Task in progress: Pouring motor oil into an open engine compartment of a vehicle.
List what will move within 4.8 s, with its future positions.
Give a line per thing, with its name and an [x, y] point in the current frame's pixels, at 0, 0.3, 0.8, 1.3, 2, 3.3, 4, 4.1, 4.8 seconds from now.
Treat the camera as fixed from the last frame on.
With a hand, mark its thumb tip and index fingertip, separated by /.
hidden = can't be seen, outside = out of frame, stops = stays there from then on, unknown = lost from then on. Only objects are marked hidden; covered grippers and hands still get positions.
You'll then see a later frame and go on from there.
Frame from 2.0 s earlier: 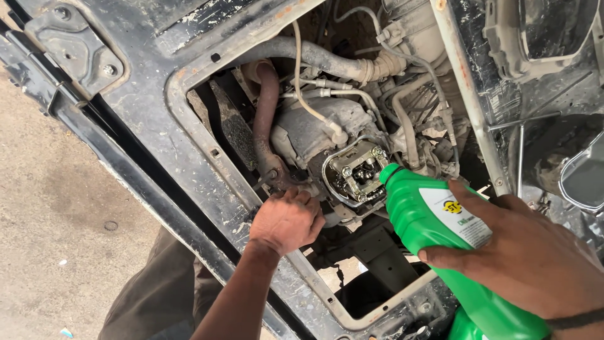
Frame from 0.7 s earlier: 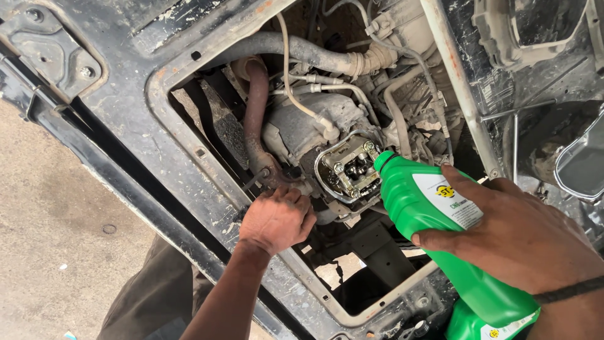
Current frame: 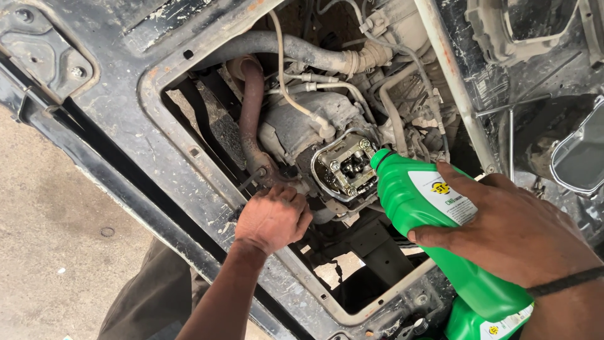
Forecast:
green motor oil bottle: [445, 231] [445, 231] [449, 238] [447, 236] [442, 239] [464, 240] [463, 232] [463, 232] [476, 228]
right hand: [414, 240]/[449, 167] [418, 238]/[453, 168] [421, 248]/[448, 178] [418, 243]/[451, 174] [422, 268]/[411, 234] [479, 246]/[427, 245] [473, 246]/[428, 244] [474, 244]/[430, 244] [485, 236]/[442, 231]

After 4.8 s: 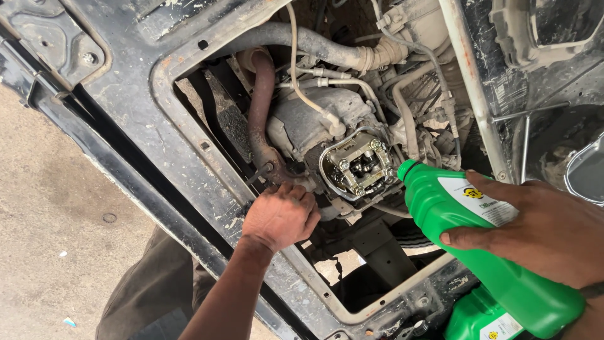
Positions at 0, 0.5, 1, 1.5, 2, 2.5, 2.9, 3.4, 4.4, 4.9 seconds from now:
green motor oil bottle: [483, 241] [483, 240] [453, 259] [452, 259] [465, 256] [475, 254] [477, 257] [498, 252] [506, 255] [469, 268]
right hand: [492, 249]/[449, 242] [494, 250]/[444, 242] [428, 267]/[455, 226] [431, 264]/[441, 206] [466, 276]/[426, 269] [494, 270]/[440, 256] [498, 272]/[450, 261] [479, 258]/[501, 204] [481, 257]/[503, 206] [480, 292]/[431, 285]

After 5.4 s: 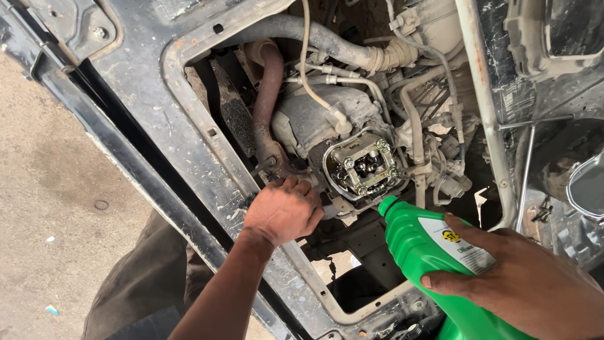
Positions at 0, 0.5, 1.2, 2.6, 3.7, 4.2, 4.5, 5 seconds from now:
green motor oil bottle: [458, 274] [458, 274] [444, 244] [439, 220] [490, 216] [489, 220] [501, 239] [507, 250]
left hand: [318, 206]/[304, 199] [319, 204]/[301, 201] [320, 203]/[304, 197] [317, 202]/[299, 207] stops
right hand: [465, 302]/[425, 290] [474, 294]/[426, 288] [459, 273]/[417, 262] [439, 250]/[407, 231] [463, 219]/[493, 159] [465, 224]/[495, 166] [478, 245]/[503, 190] [481, 257]/[500, 197]

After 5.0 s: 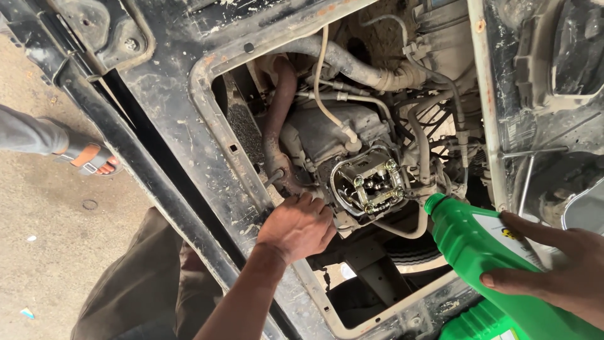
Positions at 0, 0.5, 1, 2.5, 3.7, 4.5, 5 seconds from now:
green motor oil bottle: [508, 274] [509, 282] [510, 278] [484, 268] outside outside outside
black bottle cap: hidden hidden hidden hidden outside [393, 307] outside
left hand: [330, 224]/[311, 223] [327, 222]/[306, 221] [326, 220]/[307, 217] [322, 230]/[306, 227] outside/[317, 338] outside outside
right hand: [484, 280]/[502, 223] [489, 290]/[505, 229] [491, 293]/[508, 226] [466, 287]/[491, 215] outside [373, 299]/[393, 295] outside

